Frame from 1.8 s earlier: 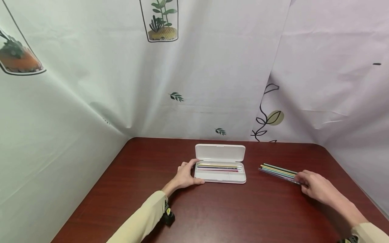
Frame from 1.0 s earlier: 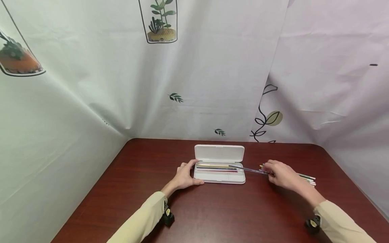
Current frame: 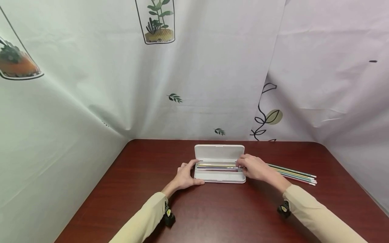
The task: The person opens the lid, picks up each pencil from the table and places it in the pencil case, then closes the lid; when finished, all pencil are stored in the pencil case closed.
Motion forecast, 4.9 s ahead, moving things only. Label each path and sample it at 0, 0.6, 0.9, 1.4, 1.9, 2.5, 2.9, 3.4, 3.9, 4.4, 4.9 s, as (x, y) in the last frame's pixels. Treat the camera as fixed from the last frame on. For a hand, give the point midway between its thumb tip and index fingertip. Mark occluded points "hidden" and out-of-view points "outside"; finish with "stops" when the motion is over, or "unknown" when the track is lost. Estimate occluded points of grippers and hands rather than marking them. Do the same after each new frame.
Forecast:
pink pencil: (288, 178) (288, 178) (288, 178) (288, 178) (288, 178) (288, 178) (288, 178) (287, 177) (286, 177) (285, 177) (271, 172)
right hand: (240, 170) (233, 170) (231, 171) (239, 167) (280, 175) (302, 185) (305, 186) (307, 187) (306, 187) (305, 187) (291, 182)

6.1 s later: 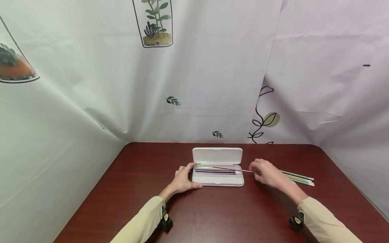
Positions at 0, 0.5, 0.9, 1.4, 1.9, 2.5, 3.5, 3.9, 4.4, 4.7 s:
pink pencil: (235, 169) (224, 169) (218, 170) stops
right hand: (253, 174) (242, 174) (234, 173) (233, 173) (246, 173) (286, 180) (305, 187) stops

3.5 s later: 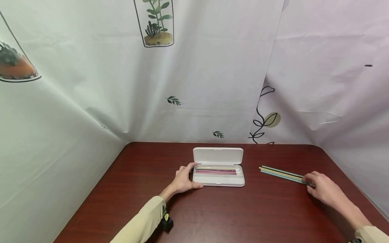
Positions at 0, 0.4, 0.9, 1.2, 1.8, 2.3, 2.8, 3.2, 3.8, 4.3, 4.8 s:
light blue pencil: (288, 178) (287, 179) (287, 179) (287, 179) (284, 179) (275, 176) (264, 174) (257, 172) (242, 170) (231, 170) (223, 170)
right hand: (306, 188) (307, 187) (308, 188) (307, 189) (304, 188) (296, 185) (285, 182) (277, 179) (261, 175) (250, 175) (242, 174)

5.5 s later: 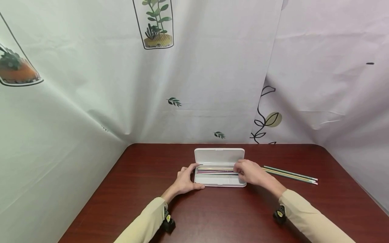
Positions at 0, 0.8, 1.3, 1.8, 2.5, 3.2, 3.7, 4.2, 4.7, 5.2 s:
mint green pencil: (290, 177) (290, 177) (290, 177) (290, 177) (288, 176) (288, 176) (286, 176) (278, 175) (268, 173) (252, 171)
right hand: (237, 176) (254, 174) (285, 178) (301, 183) (304, 185) (303, 185) (301, 184) (295, 182) (284, 179) (268, 177)

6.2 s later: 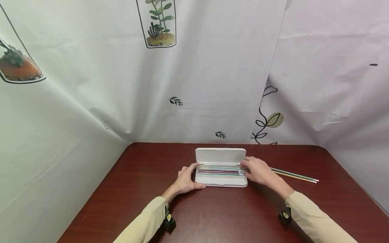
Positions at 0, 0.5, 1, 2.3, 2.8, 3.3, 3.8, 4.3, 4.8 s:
right hand: (243, 173) (235, 173) (232, 173) (254, 170) (291, 178) (304, 183) stops

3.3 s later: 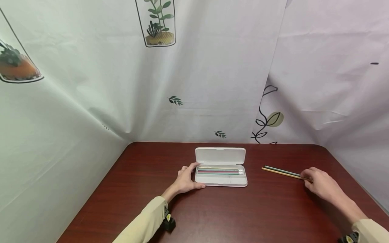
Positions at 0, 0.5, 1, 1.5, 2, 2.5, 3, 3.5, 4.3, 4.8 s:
yellow pencil: (289, 175) (288, 175) (288, 175) (287, 176) (284, 176) (276, 174) (267, 174) (252, 171) (237, 167) (229, 167)
right hand: (304, 183) (306, 184) (306, 184) (305, 184) (303, 184) (296, 181) (284, 179) (271, 176) (255, 172) (247, 171)

